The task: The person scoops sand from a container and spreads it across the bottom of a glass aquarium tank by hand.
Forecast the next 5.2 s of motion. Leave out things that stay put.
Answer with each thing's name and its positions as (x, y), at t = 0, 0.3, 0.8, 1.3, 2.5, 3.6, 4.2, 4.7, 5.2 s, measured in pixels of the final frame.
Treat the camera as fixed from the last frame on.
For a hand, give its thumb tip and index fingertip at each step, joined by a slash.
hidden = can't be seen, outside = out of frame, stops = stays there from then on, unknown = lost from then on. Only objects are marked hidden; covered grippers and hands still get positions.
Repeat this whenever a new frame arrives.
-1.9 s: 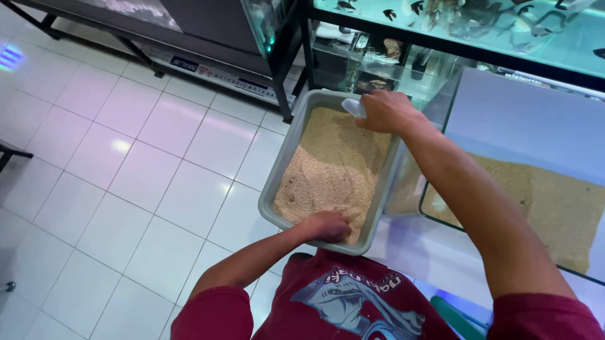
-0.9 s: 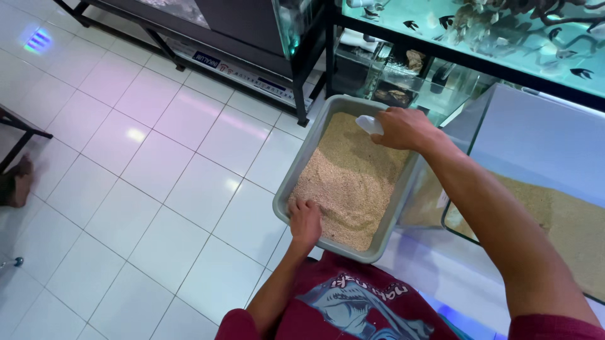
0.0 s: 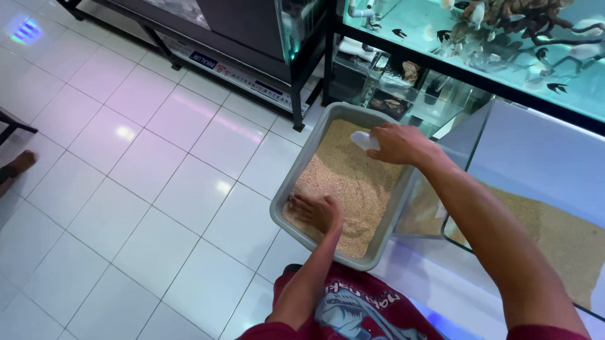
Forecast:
translucent plastic scoop: (366, 141) (366, 137) (379, 122) (381, 120) outside outside outside stops
left hand: (326, 197)/(296, 194) (337, 185)/(312, 178) (350, 155)/(334, 145) (397, 179)/(399, 164) (551, 219)/(557, 213) (537, 225)/(557, 222) (520, 244)/(513, 235) (551, 277)/(577, 272) (557, 268)/(552, 264)
right hand: (367, 152)/(372, 139) (369, 151)/(373, 136) (381, 138)/(388, 120) (384, 136)/(393, 123) outside outside outside outside outside

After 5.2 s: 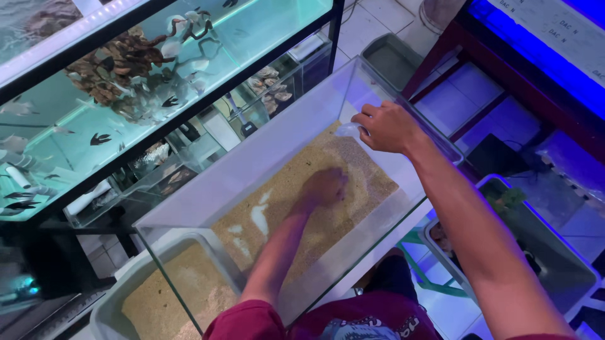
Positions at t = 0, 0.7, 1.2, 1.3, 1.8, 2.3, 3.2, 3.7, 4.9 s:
left hand: (343, 191)/(341, 188) (356, 206)/(352, 199) (365, 210)/(372, 205) (360, 213)/(361, 209) (371, 182)/(376, 166) (368, 214)/(364, 217) (350, 217)/(348, 220) (347, 208)/(351, 204) (329, 180)/(336, 172)

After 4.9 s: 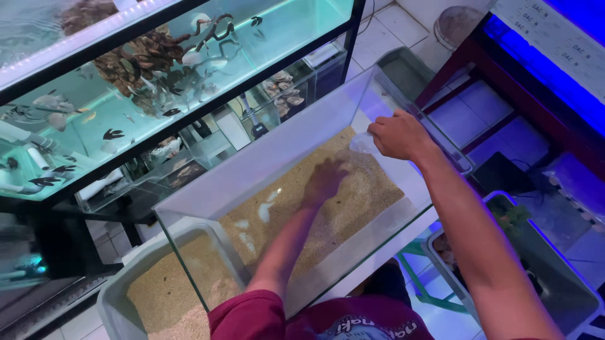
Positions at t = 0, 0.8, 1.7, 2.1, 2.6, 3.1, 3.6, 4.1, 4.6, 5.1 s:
left hand: (339, 181)/(347, 174) (336, 164)/(340, 151) (349, 157)/(348, 146) (348, 160)/(348, 152) (334, 184)/(331, 186) (362, 178)/(366, 170) (338, 222)/(336, 217) (373, 185)/(377, 178) (355, 228)/(354, 227) (348, 225)/(344, 216)

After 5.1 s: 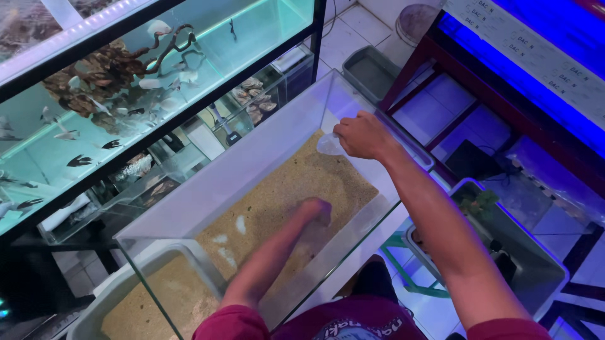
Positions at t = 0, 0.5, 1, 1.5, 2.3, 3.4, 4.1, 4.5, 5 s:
translucent plastic scoop: (332, 144) (332, 144) (332, 145) (333, 144) (332, 145) (329, 141) (323, 138) (307, 171) (268, 198)
left hand: (329, 227)/(324, 219) (358, 186)/(357, 169) (350, 214)/(362, 207) (317, 228)/(319, 222) (369, 205)/(371, 204) (343, 177)/(344, 159) (312, 159)/(301, 157) (292, 171)/(293, 172) (254, 199)/(256, 198)
right hand: (337, 135)/(339, 134) (338, 135)/(339, 133) (338, 136)/(341, 135) (339, 136)/(341, 134) (338, 135)/(342, 135) (335, 133)/(338, 132) (330, 129)/(329, 127) (305, 164)/(306, 166) (313, 163)/(308, 137)

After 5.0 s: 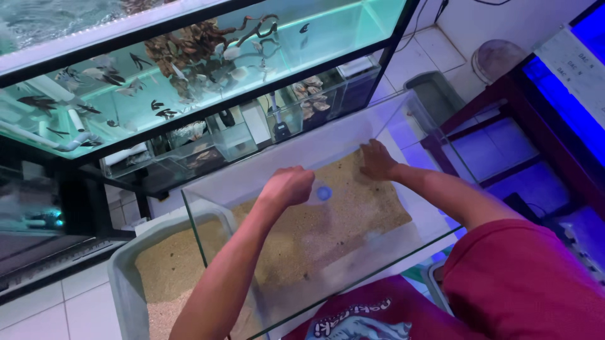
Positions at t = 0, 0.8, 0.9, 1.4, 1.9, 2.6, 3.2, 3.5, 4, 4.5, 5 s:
translucent plastic scoop: (317, 193) (301, 201) (302, 203) (300, 203) (293, 202) stops
left hand: (305, 190)/(305, 190) (291, 195)/(286, 198) (292, 197)/(288, 201) (289, 196)/(285, 203) (283, 193)/(283, 190) (289, 189)/(286, 187) (281, 190)/(279, 196) (284, 190)/(281, 186) (282, 191)/(280, 188) (286, 192)/(280, 190) (283, 195)/(277, 198)
right hand: (360, 172)/(362, 146) (329, 199)/(323, 176) (337, 184)/(338, 162) (324, 196)/(325, 172) (295, 270)/(277, 249) (317, 256)/(305, 224) (296, 237)/(285, 224) (310, 215)/(305, 193) (286, 291)/(279, 280) (343, 205)/(344, 198) (307, 275)/(300, 267)

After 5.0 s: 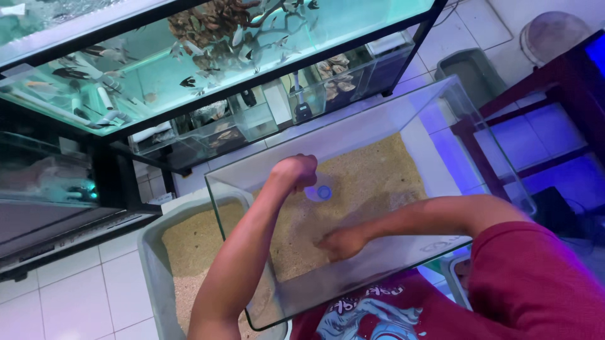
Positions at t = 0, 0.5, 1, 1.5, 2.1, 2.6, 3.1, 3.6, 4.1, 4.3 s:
right hand: (328, 260)/(321, 252) (382, 153)/(383, 137) (299, 220)/(286, 195) (370, 161)/(368, 149) (385, 204)/(389, 194) (345, 202)/(340, 196) (339, 236)/(336, 220) (369, 173)/(369, 149) (353, 168)/(364, 146) (369, 164)/(374, 145)

